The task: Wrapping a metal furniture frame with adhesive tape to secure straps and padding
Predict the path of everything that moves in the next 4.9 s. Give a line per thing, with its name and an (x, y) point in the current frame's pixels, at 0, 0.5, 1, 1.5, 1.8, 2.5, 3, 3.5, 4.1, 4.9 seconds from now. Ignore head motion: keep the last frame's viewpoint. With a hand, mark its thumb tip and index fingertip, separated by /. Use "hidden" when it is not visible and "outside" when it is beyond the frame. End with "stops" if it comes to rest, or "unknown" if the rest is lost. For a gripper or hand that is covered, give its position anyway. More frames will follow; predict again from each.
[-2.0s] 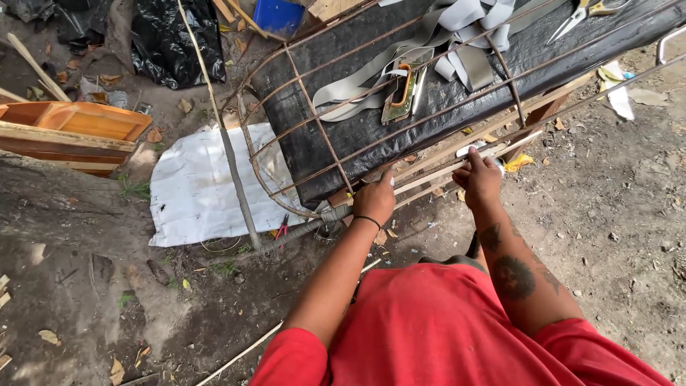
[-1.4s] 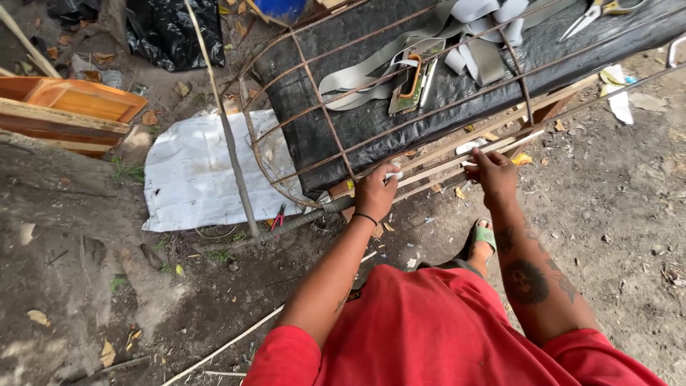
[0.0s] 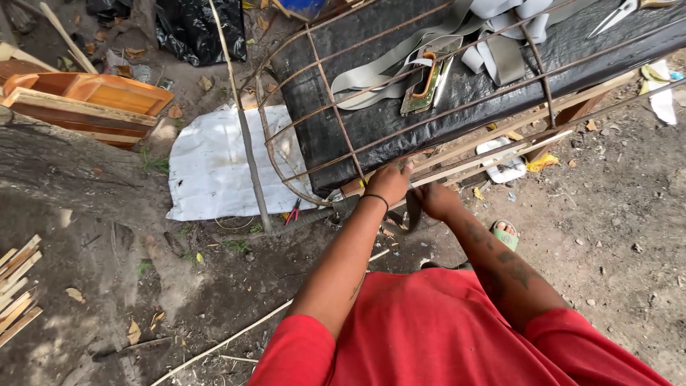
short grey webbing strap: (411, 212) (410, 161) (452, 239) (424, 210) (411, 173) (415, 169) (415, 174) (430, 206) (422, 177) (443, 230)
left hand: (412, 162)/(403, 183) (417, 170)/(403, 186) (419, 171)/(406, 175) (422, 169)/(409, 202) (416, 171)/(410, 194) (420, 174)/(404, 191) (412, 187)/(404, 195) (408, 186)/(412, 184) (424, 168)/(412, 187) (423, 173)/(413, 196)
right hand: (412, 192)/(421, 203) (416, 195)/(403, 209) (417, 193)/(426, 212) (413, 195)/(423, 205) (443, 172)/(440, 173) (505, 143)/(510, 157) (423, 165)/(426, 167) (431, 219)/(446, 244) (416, 201)/(417, 200) (422, 206)/(430, 225)

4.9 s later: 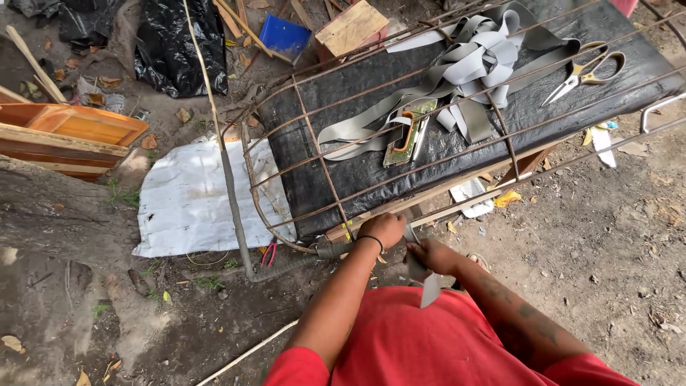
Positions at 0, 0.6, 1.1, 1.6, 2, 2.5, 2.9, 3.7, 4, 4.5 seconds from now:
short grey webbing strap: (421, 268) (408, 205) (411, 231) (395, 207) (405, 209) (413, 229) (406, 225) (419, 253) (394, 214) (416, 235)
rusty metal wire frame: (456, 120) (454, 111) (450, 112) (447, 112) (456, 114) (456, 113) (456, 113) (447, 111) (443, 113) (450, 116)
left hand: (401, 212)/(392, 234) (414, 220)/(400, 227) (405, 206)/(392, 231) (405, 207)/(399, 230) (417, 246)/(415, 242) (399, 206)/(390, 228) (408, 203)/(393, 229) (408, 202)/(395, 227) (401, 207)/(399, 230) (408, 247)/(402, 247)
right hand: (401, 245)/(409, 262) (423, 194)/(400, 233) (406, 236)/(408, 245) (399, 215)/(397, 215) (403, 212)/(393, 225) (405, 234)/(405, 254) (399, 229)/(408, 240) (415, 233)/(423, 252) (393, 212)/(394, 218) (398, 218)/(403, 237)

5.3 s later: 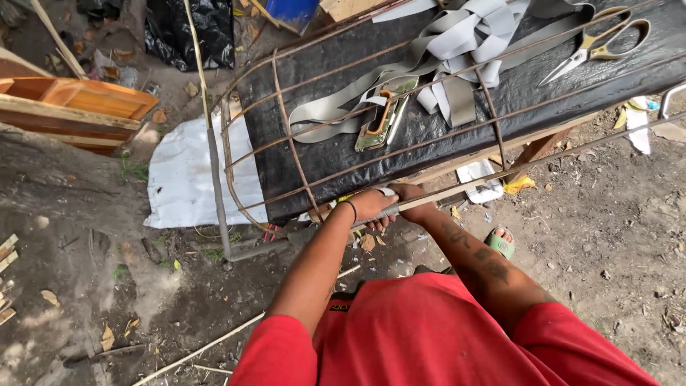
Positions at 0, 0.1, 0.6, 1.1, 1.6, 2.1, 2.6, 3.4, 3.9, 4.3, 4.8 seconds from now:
short grey webbing strap: (387, 199) (393, 203) (407, 222) (395, 206) (404, 198) (410, 218) (401, 194) (407, 192) (410, 215) (414, 213) (406, 213)
left hand: (396, 197)/(393, 221) (394, 198)/(387, 219) (395, 195)/(391, 207) (403, 197)/(400, 223) (396, 214)/(383, 227) (395, 212)/(401, 189) (408, 194)/(396, 222) (406, 197)/(390, 220) (400, 214)/(409, 204) (402, 215)/(417, 193) (411, 196)/(406, 228)
right hand: (384, 196)/(384, 200) (398, 229)/(397, 230) (400, 222)/(409, 236) (392, 198)/(399, 200) (426, 180)/(412, 225) (418, 226)/(431, 252) (405, 201)/(410, 207) (477, 172)/(471, 185) (411, 196)/(410, 218) (421, 217)/(423, 242) (414, 213)/(413, 215)

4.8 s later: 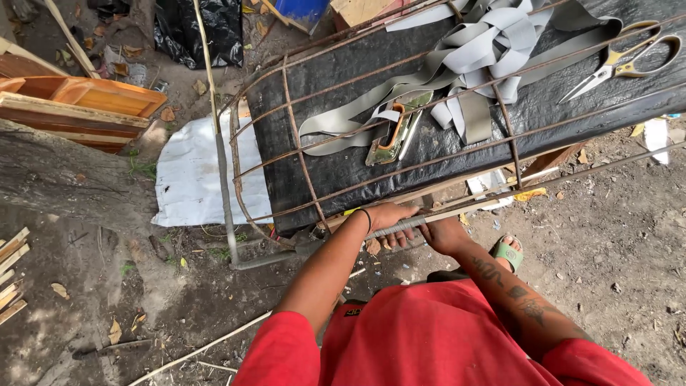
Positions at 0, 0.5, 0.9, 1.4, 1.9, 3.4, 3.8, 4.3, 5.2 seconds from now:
metal staple gun: (396, 131) (396, 131) (396, 131) (396, 131) (396, 131) (396, 131) (404, 107) (399, 129) (410, 250)
short grey webbing strap: (413, 222) (422, 211) (418, 219) (417, 214) (419, 216) (413, 208) (405, 221) (399, 224) (406, 223)
long grey webbing strap: (476, 118) (476, 118) (471, 113) (502, 151) (507, 205) (496, 90) stops
left hand: (419, 206)/(413, 238) (420, 207)/(419, 216) (410, 227)/(419, 211) (410, 230)/(424, 211) (412, 231)/(424, 213) (404, 199)/(406, 191) (416, 140)/(403, 113) (393, 156)/(391, 116) (424, 262)/(417, 246)
right hand: (421, 222)/(420, 224) (430, 224)/(426, 225) (468, 132)/(481, 121) (527, 179)/(530, 174) (585, 316)/(581, 294) (412, 202)/(417, 215) (407, 201)/(407, 214) (416, 210)/(408, 214) (411, 197)/(408, 217)

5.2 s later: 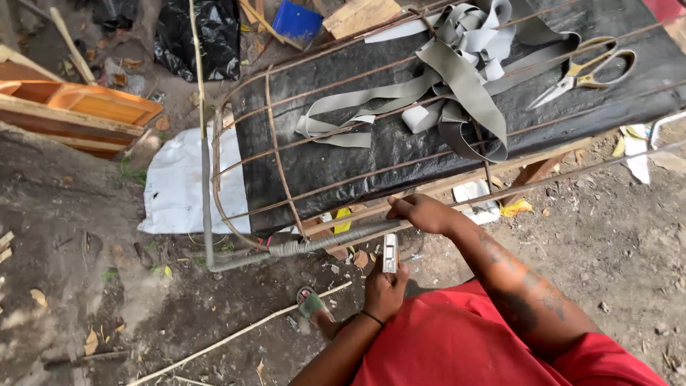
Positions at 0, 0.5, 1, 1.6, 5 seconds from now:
metal staple gun: (390, 255) (400, 244) (399, 242) (400, 242) (344, 151)
long grey webbing strap: (472, 96) (472, 96) (472, 96) (472, 96) (175, 247)
rusty metal wire frame: (439, 113) (431, 113) (423, 112) (419, 112) (321, 129)
left hand: (403, 267)/(398, 251) (418, 258)/(401, 254) (410, 257)/(399, 255) (406, 258)/(401, 256) (74, 310)/(73, 311)
right hand: (388, 198)/(387, 220) (390, 196)/(389, 218) (391, 195)/(390, 219) (389, 198)/(389, 218) (163, 247)/(176, 239)

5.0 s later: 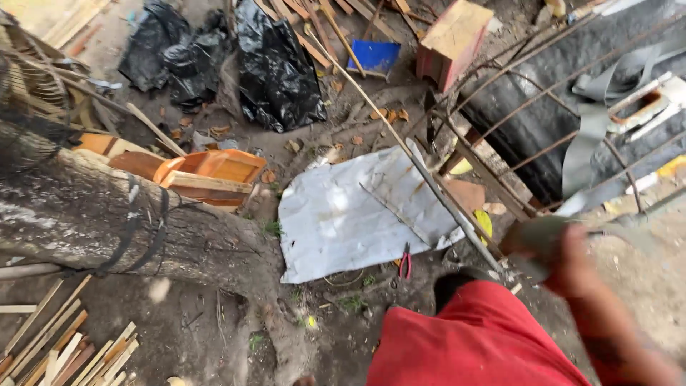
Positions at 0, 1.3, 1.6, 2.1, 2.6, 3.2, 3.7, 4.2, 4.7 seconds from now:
long grey webbing strap: (541, 238) (389, 128) (384, 166) (359, 189) (401, 171) (413, 151) (420, 155) (407, 159) (414, 163)
left hand: (309, 369)/(304, 371) (378, 130)/(395, 127) (392, 150)/(404, 151) (396, 156)/(403, 151) (392, 150)/(407, 147) (399, 147)/(403, 141) (429, 154)/(419, 161) (428, 165)/(417, 169) (424, 158)/(428, 162)
right hand: (577, 229)/(513, 236) (384, 137)/(391, 141) (373, 186)/(374, 181) (345, 200)/(352, 193) (398, 171)/(400, 174) (416, 153)/(420, 158) (420, 149)/(426, 160) (406, 162)/(396, 166) (413, 168)/(414, 165)

